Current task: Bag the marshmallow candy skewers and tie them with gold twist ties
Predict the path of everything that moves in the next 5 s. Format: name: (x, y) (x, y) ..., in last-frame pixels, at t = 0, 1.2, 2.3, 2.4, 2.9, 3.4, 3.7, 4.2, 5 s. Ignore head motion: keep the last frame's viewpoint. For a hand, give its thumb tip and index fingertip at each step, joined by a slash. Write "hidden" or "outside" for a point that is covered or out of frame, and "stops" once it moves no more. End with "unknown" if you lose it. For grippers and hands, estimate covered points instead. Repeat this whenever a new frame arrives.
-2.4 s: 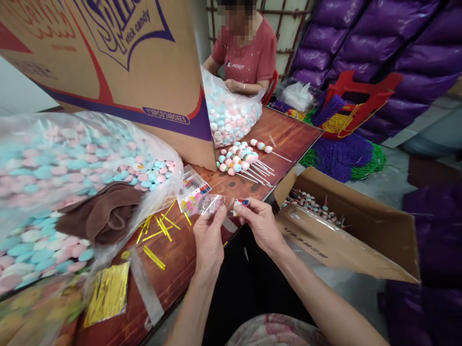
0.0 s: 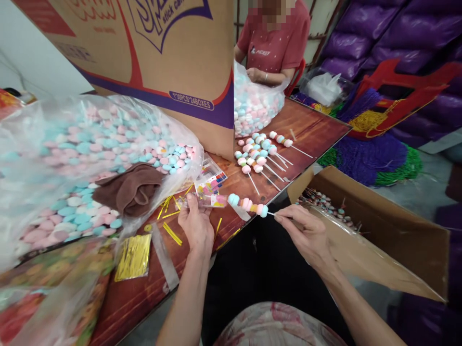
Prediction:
clear printed candy bag: (202, 202) (207, 205) (209, 205) (210, 204) (221, 206) (228, 201) (218, 201) (218, 203) (148, 223)
pastel marshmallow skewer with blue ends: (248, 205) (238, 211) (232, 212) (233, 211) (233, 211) (232, 205) (220, 204) (218, 204) (150, 226)
left hand: (194, 191)/(197, 196) (199, 194)/(202, 196) (202, 194)/(209, 195) (212, 194)/(217, 195) (225, 197)/(230, 202) (238, 201)/(241, 205) (228, 200)/(232, 202) (230, 208)/(237, 202) (165, 243)/(163, 249)
right hand: (278, 216)/(275, 219) (266, 221)/(264, 227) (259, 223)/(259, 233) (260, 223)/(258, 233) (258, 226)/(252, 228) (246, 221)/(241, 227) (244, 225)/(244, 238) (235, 223)/(240, 239) (208, 255)/(210, 269)

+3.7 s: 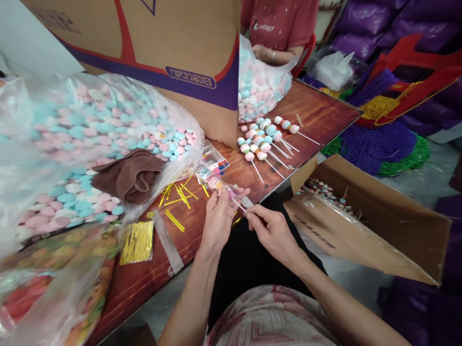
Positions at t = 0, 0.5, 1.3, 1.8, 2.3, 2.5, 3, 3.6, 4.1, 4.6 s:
clear printed candy bag: (220, 187) (220, 190) (148, 209) (172, 203) (182, 197) (185, 195) (176, 197) (166, 199) (162, 202) (157, 205)
pastel marshmallow skewer with blue ends: (222, 190) (220, 191) (150, 212) (173, 206) (183, 199) (185, 197) (176, 199) (166, 201) (163, 204) (158, 207)
gold twist tie: hidden hidden hidden (217, 214) (195, 213) stops
left hand: (230, 186)/(235, 189) (232, 195)/(239, 189) (166, 229)/(164, 235) (178, 225)/(174, 230) (189, 215)/(180, 216) (191, 213)/(182, 215) (185, 216)/(174, 217) (177, 218)/(166, 220) (175, 219)/(165, 222) (172, 222)/(163, 225)
right hand: (247, 212)/(246, 224) (237, 209)/(243, 225) (210, 241)/(212, 254) (227, 207)/(228, 211) (224, 203)/(222, 208) (218, 208)/(214, 210) (199, 224)/(205, 224) (202, 210)/(203, 213) (207, 199)/(206, 202) (185, 197)/(183, 197)

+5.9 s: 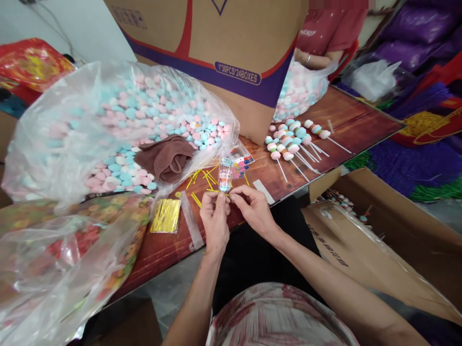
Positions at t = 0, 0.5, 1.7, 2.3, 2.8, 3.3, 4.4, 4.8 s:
clear printed candy bag: (225, 175) (240, 175) (243, 173) (262, 185) (290, 171) hidden hidden hidden
pastel marshmallow skewer with blue ends: (225, 177) (240, 177) (243, 175) (261, 187) (290, 173) hidden hidden hidden
gold twist tie: (222, 194) (237, 200) (246, 200) (262, 178) (291, 195) hidden hidden hidden
clear printed candy bag: hidden hidden hidden hidden hidden (240, 157) (248, 183) (245, 179)
left hand: (225, 192)/(223, 198) (238, 198)/(233, 201) (242, 194)/(240, 194) (237, 184)/(252, 197) (288, 191)/(288, 198) (242, 152)/(237, 155) (258, 176)/(254, 183) (248, 172)/(239, 175)
right hand: (232, 195)/(230, 198) (241, 196)/(247, 201) (252, 199)/(243, 200) (266, 182)/(263, 188) (293, 201)/(290, 205) (312, 189)/(308, 189) (271, 176)/(275, 193) (274, 169)/(280, 186)

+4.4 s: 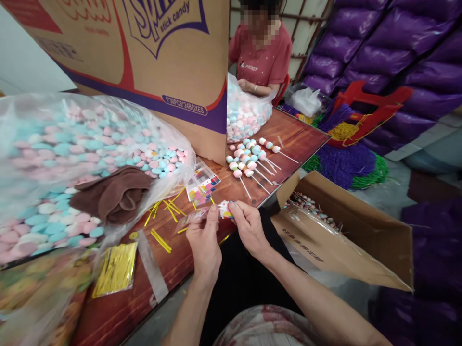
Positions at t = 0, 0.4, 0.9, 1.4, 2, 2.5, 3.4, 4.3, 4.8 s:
clear printed candy bag: (209, 213) (206, 208) (198, 205) (193, 206) (190, 213) (190, 213) (188, 214) (196, 212) (195, 210)
pastel marshmallow skewer with pink ends: hidden hidden (248, 166) (239, 206) (235, 215) (233, 223) (226, 224) (226, 221) (224, 221)
left hand: (217, 205)/(216, 212) (208, 201)/(201, 204) (192, 199)/(192, 204) (188, 199)/(191, 203) (182, 203)/(189, 210) (185, 206)/(189, 206) (187, 206)/(191, 206) (203, 205)/(209, 206) (202, 207)/(208, 206)
right hand: (231, 202)/(238, 218) (235, 193)/(243, 208) (260, 178)/(256, 179) (262, 213)/(258, 216) (260, 221)/(258, 223) (260, 224)/(257, 228) (253, 231)/(252, 241) (249, 229)/(247, 236) (246, 234)/(243, 238)

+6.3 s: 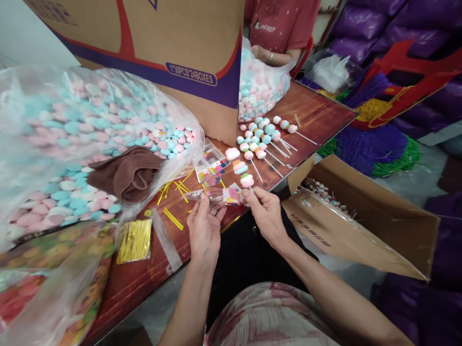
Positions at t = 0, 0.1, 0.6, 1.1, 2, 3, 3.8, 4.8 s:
clear printed candy bag: (214, 196) (211, 193) (210, 189) (210, 192) (212, 193) (210, 193) (211, 188) (214, 184)
pastel marshmallow skewer with pink ends: (240, 168) (244, 174) (254, 197) (247, 204) (239, 204) (236, 203) (231, 203) (231, 198)
left hand: (207, 191)/(209, 193) (203, 189)/(207, 192) (200, 190)/(208, 189) (204, 185)/(208, 188) (205, 185)/(215, 186) (218, 188)/(222, 190) (222, 190)/(222, 192) (231, 192)/(230, 191)
right hand: (246, 189)/(251, 207) (259, 191)/(256, 208) (276, 213)/(273, 223) (272, 217)/(269, 221) (259, 213)/(264, 227) (255, 211)/(257, 224) (248, 218)/(249, 227) (247, 211)/(248, 224)

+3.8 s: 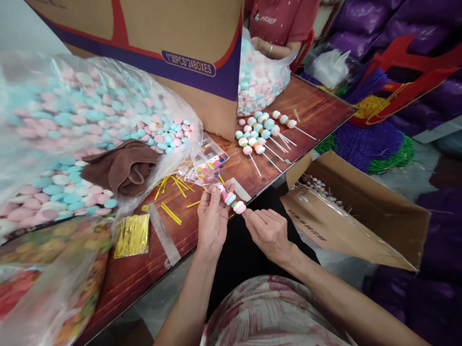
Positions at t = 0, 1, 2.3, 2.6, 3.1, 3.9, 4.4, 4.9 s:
pastel marshmallow skewer with pink ends: (230, 198) (229, 193) (227, 197) (229, 198) (227, 198) (219, 197) (222, 190) (223, 191)
left hand: (220, 185)/(220, 186) (229, 186)/(228, 185) (215, 175)/(222, 184) (212, 178)/(224, 185) (217, 178)/(228, 185) (223, 180)/(224, 182) (204, 177)/(215, 176) (205, 179)/(216, 184)
right hand: (246, 213)/(247, 222) (245, 206)/(246, 218) (247, 206)/(248, 214) (250, 206)/(246, 209) (245, 211)/(243, 218) (235, 211)/(238, 224) (240, 204)/(237, 210) (245, 199)/(248, 208)

